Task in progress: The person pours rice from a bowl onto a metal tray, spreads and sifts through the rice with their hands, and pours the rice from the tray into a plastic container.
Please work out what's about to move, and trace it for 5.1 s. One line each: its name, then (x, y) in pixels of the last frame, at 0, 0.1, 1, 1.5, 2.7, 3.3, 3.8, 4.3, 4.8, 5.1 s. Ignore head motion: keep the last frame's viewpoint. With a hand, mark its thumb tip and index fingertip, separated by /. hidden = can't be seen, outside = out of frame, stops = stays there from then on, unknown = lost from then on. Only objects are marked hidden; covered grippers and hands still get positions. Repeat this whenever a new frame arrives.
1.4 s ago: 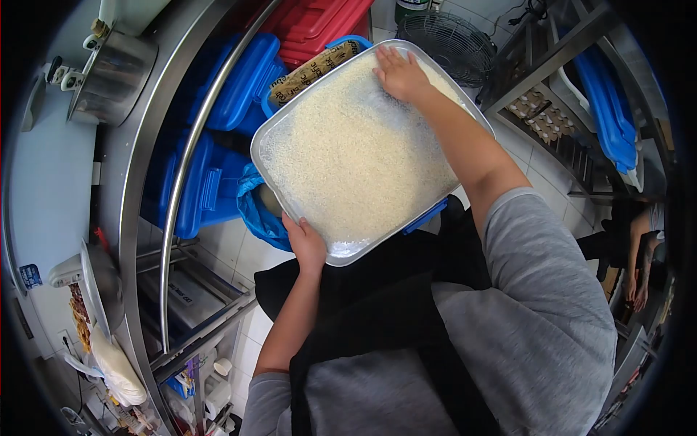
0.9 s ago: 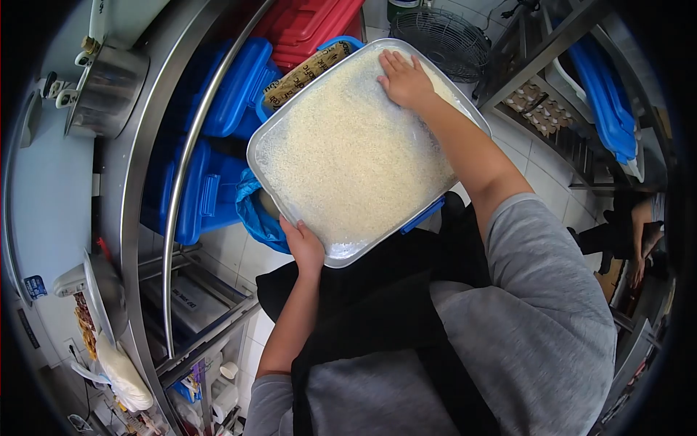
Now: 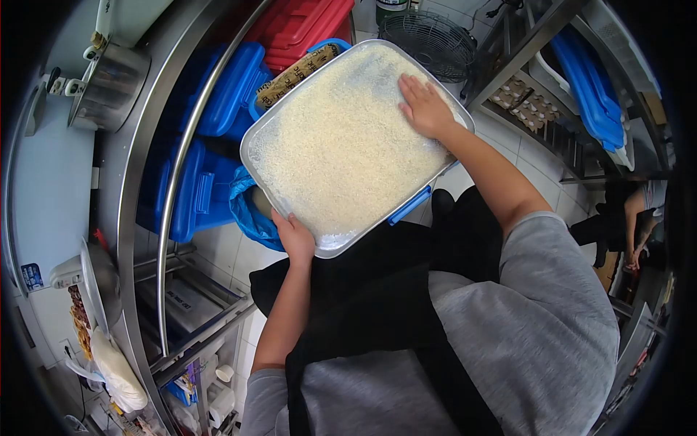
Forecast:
rectangular metal tray: (352, 147) (352, 147) (354, 149) (322, 203) (364, 87) (311, 160) (317, 151) (336, 123) (335, 128) (327, 132)
stainless steel bowl: (99, 283) (99, 283) (99, 283) (99, 283) (99, 283) (99, 283) (99, 283) (107, 265) (263, 223) hidden
left hand: (289, 214)/(274, 203) (290, 214)/(274, 204) (290, 214)/(290, 206) (256, 275)/(256, 266) (310, 197)/(253, 173) (268, 228)/(250, 219) (121, 349)/(123, 333) (127, 307)/(125, 301) (259, 243)/(240, 224) (275, 204)/(273, 192)
right hand: (402, 104)/(402, 80) (399, 122)/(396, 98) (384, 139)/(382, 108) (425, 145)/(422, 128) (385, 169)/(376, 134) (398, 221)/(351, 202) (342, 222)/(311, 207) (357, 191)/(336, 182) (346, 136)/(333, 110) (345, 136)/(331, 109)

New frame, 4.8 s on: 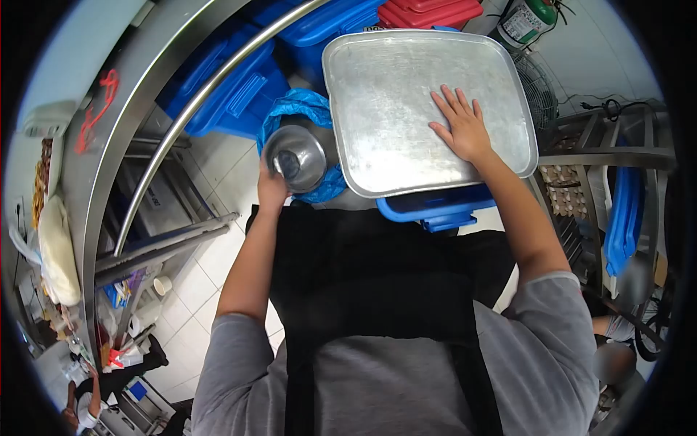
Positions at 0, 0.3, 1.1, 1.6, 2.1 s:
rectangular metal tray: (427, 111) (417, 110) (413, 105) (420, 112) (420, 108)
stainless steel bowl: (295, 158) hidden hidden (315, 152) (307, 148)
left hand: (279, 176)/(269, 146) (304, 142)/(308, 130) (336, 147)/(337, 141) (314, 159)/(310, 150) (294, 168)/(287, 161)

